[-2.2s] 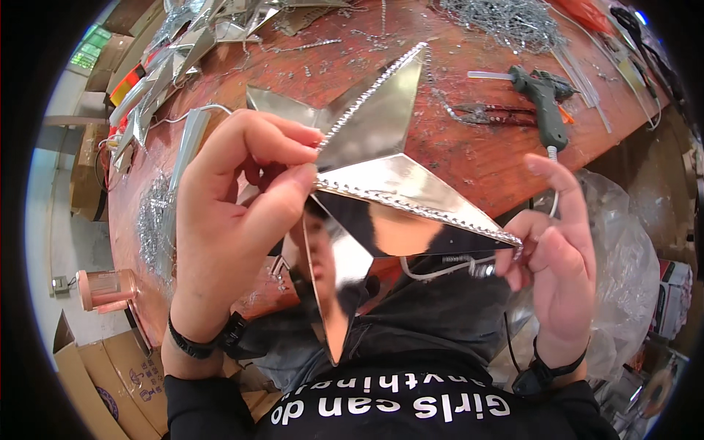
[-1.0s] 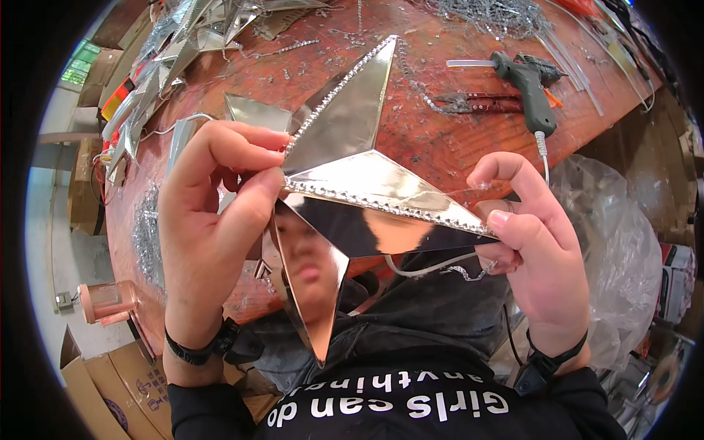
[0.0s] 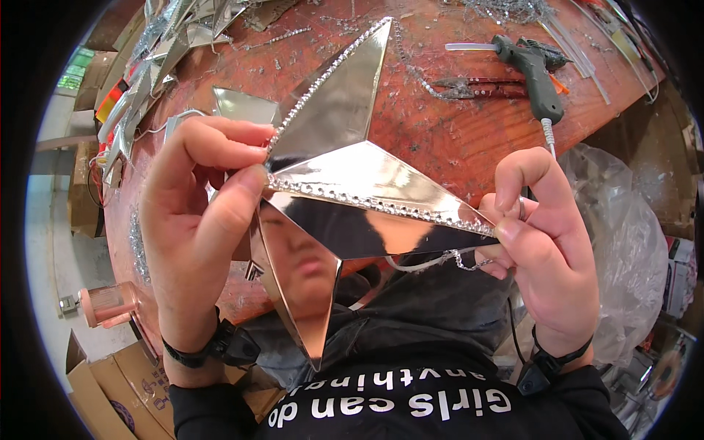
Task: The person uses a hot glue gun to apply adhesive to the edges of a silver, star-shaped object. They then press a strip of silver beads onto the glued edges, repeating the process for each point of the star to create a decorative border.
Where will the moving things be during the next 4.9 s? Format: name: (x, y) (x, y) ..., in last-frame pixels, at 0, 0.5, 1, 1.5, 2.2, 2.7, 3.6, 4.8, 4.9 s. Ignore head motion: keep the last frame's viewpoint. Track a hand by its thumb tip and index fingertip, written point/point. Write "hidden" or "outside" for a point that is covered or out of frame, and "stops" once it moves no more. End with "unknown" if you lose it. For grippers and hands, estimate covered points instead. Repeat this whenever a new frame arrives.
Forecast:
silver star ornament: (284, 181) (280, 180) (279, 180) (282, 183) (304, 169) stops
dark green hot glue gun: (533, 73) (533, 73) (533, 73) (533, 73) (537, 58) (650, 58) (290, 229) (324, 341) (330, 344)
silver bead strip: (381, 205) (384, 204) (384, 205) (393, 205) (408, 190) stops
left hand: (248, 175)/(248, 159) (245, 176)/(243, 160) (242, 174)/(244, 161) (248, 178)/(259, 162) (108, 159)/(112, 128) (191, 168)/(171, 122) (196, 173)/(185, 153) (176, 159)/(183, 144) (186, 156)/(185, 132)
right hand: (504, 226)/(506, 197) (496, 251)/(510, 210) (508, 233)/(508, 159) (539, 249)/(507, 198) (537, 89)/(565, 68) (678, 197)/(619, 100) (433, 369)/(497, 197) outside/(509, 282) outside/(511, 284)

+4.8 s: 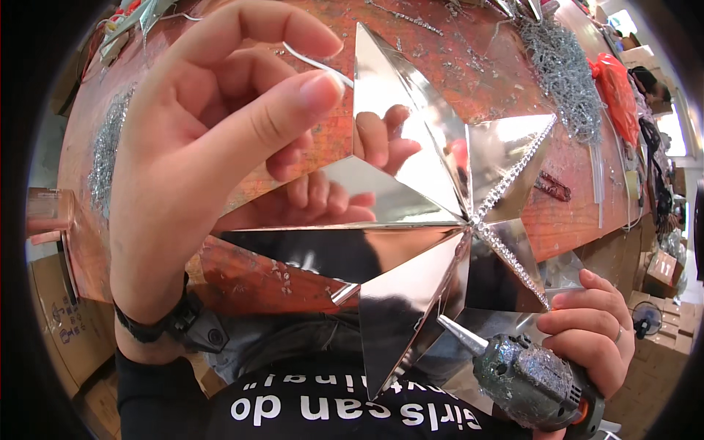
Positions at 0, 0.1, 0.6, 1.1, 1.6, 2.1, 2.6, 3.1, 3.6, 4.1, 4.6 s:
silver star ornament: (468, 225) (468, 225) (468, 225) (468, 225) (468, 225) (459, 227) (458, 213) stops
dark green hot glue gun: (533, 383) (527, 385) (494, 409) (472, 423) (454, 438) (612, 296) (551, 380) (540, 382) (543, 374) (577, 184) (577, 185)
silver bead strip: (513, 264) (513, 264) (513, 264) (513, 264) (513, 264) (514, 253) (523, 163) stops
left hand: (311, 79)/(303, 61) (339, 90)/(323, 49) (365, 109)/(349, 51) (358, 132)/(351, 63) (360, 152)/(355, 72) (345, 194)/(344, 112) (193, 251)/(198, 141) (124, 215)/(128, 139) (134, 211)/(128, 150) (289, 328)/(285, 308) (105, 243)/(99, 225)
right hand: outside/(557, 344) outside/(556, 345) (513, 373)/(536, 370) (497, 389)/(520, 384) (489, 405)/(502, 395) (618, 345)/(600, 279) (546, 433)/(550, 339) (541, 432)/(544, 342) (561, 423)/(560, 331) (591, 206)/(589, 186) (608, 315)/(603, 300)

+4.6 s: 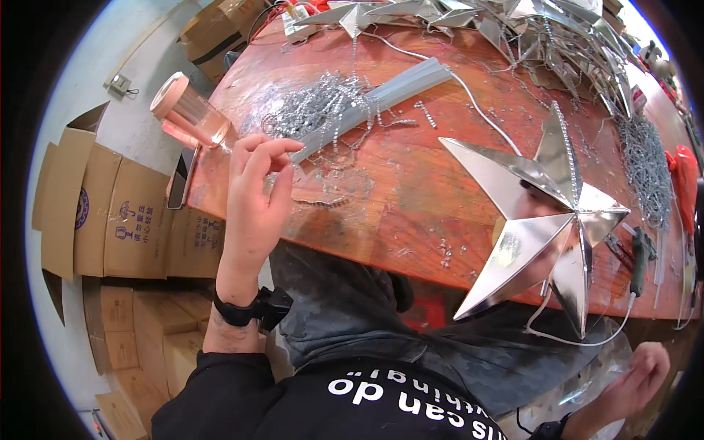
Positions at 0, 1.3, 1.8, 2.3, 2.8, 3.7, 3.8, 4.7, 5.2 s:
silver bead strip: (603, 210) (603, 210) (603, 210) (603, 210) (603, 210) (603, 210) (603, 210) (603, 210) (590, 199)
silver bead strip: hidden hidden (270, 64) hidden hidden (579, 305) (581, 298) (584, 280) (593, 277)
short silver bead strip: (321, 202) (292, 224) (289, 236) (289, 236) hidden hidden hidden hidden hidden
left hand: (289, 166)/(294, 149) (309, 174)/(307, 160) (245, 14)/(252, 11) unknown
right hand: (648, 360)/(646, 350) (497, 367)/(510, 373) (501, 367)/(505, 366) (496, 386)/(511, 389) (552, 427)/(593, 327) (575, 369)/(577, 373) (575, 368)/(577, 371) (579, 350)/(582, 356) (609, 327)/(618, 322)

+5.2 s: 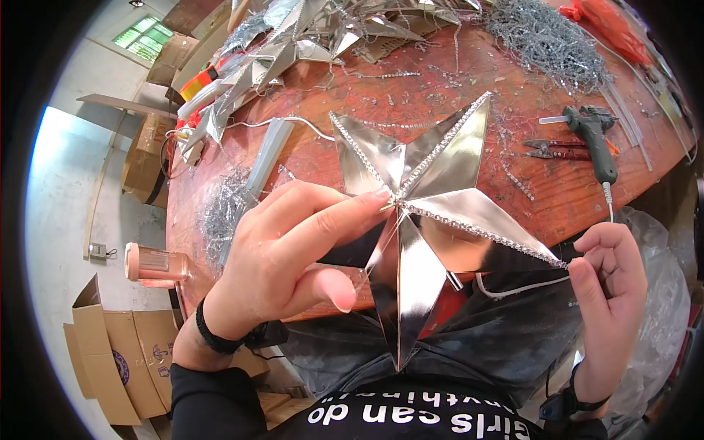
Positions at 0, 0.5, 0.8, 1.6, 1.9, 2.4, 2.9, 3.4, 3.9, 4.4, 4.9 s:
silver star ornament: (398, 203) (406, 207) (405, 206) (402, 207) (402, 208) (396, 209) (399, 208) (398, 206) (404, 204) (443, 208) (443, 208)
dark green hot glue gun: (592, 137) (592, 137) (592, 137) (592, 137) (592, 137) (592, 137) (592, 137) (592, 137) (592, 137) (614, 114) (507, 242)
silver bead strip: (484, 233) (485, 238) (477, 240) (475, 242) (476, 243) (473, 242) (474, 237) (484, 237) (485, 233) (480, 220) (480, 220)
left hand: (368, 313)/(374, 200) (391, 308)/(394, 209) (391, 303)/(387, 207) (392, 301)/(381, 202) (393, 302)/(380, 200) (392, 301)/(376, 199) (401, 296)/(384, 209) (404, 293)/(391, 207) (382, 298)/(378, 198) (244, 153)/(255, 147) (206, 178)/(220, 192)
right hand: (574, 259)/(587, 244) (571, 251)/(582, 233) (568, 247)/(577, 232) (574, 266)/(583, 242) (573, 268)/(586, 251) (574, 267)/(580, 255) (509, 282)/(520, 236) (476, 316)/(505, 224) (608, 174)/(629, 145) (618, 145)/(631, 124) (594, 364)/(591, 215)

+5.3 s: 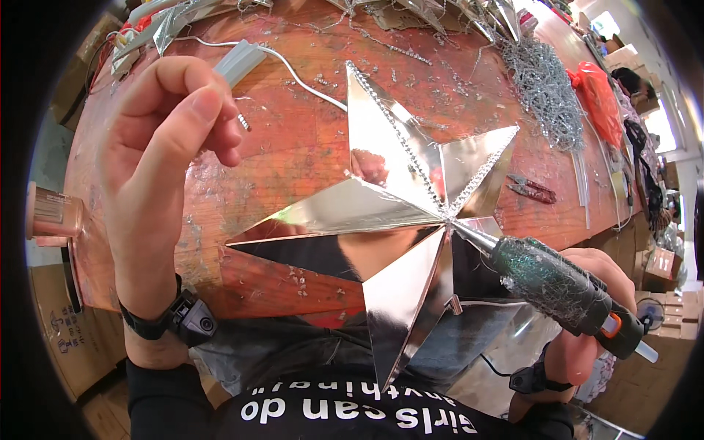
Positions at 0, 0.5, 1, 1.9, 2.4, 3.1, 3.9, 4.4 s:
silver star ornament: (447, 221) (447, 221) (447, 221) (447, 221) (447, 221) (447, 221) (421, 188) (434, 204)
dark green hot glue gun: (556, 286) (550, 287) (544, 326) (504, 373) (488, 401) (463, 418) (547, 291) (583, 297)
silver bead strip: (484, 170) (484, 170) (484, 170) (484, 170) (484, 170) (484, 170) (444, 126) (432, 114)
silver bead strip: (480, 238) (480, 238) (480, 238) (480, 238) (480, 238) (480, 238) (510, 208) (496, 228)
left hand: (200, 91)/(216, 96) (215, 105)/(231, 105) (212, 102)/(229, 109) (221, 106)/(234, 116) (210, 90)/(225, 112) (225, 132)/(228, 146) (268, 316)/(262, 303) (216, 298)/(215, 295)
right hand: (556, 400)/(564, 274) (553, 407)/(560, 272) (538, 408)/(557, 304) outside/(537, 339) (510, 371)/(517, 365) (493, 393)/(502, 379) (535, 306)/(534, 288) (590, 303)/(569, 283)

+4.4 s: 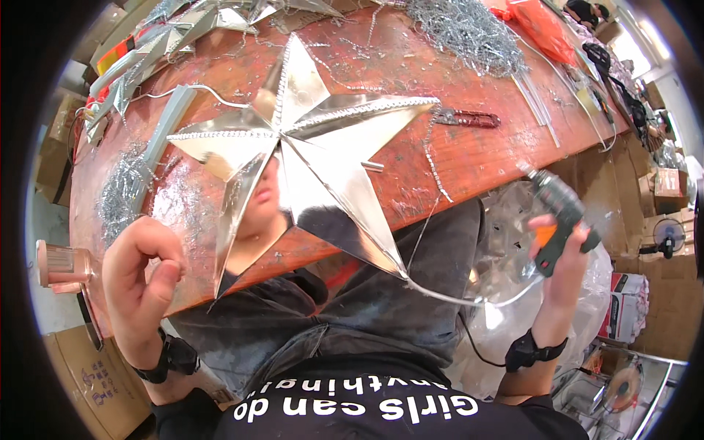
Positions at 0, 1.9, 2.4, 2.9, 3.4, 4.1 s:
dark green hot glue gun: (561, 211) (528, 150) stops
silver bead strip: hidden hidden (114, 238) (139, 282) (227, 316) (306, 392)
left hand: (171, 267)/(169, 264) (116, 327)/(123, 327) (129, 336)/(140, 344) (138, 316)/(129, 300) (181, 306)/(172, 298) (217, 371)/(199, 355)
right hand: (581, 221)/(552, 209) (139, 231)/(131, 219) (113, 228)/(123, 220) (180, 310)/(184, 299) (286, 334)/(287, 329) (450, 390)/(438, 360)

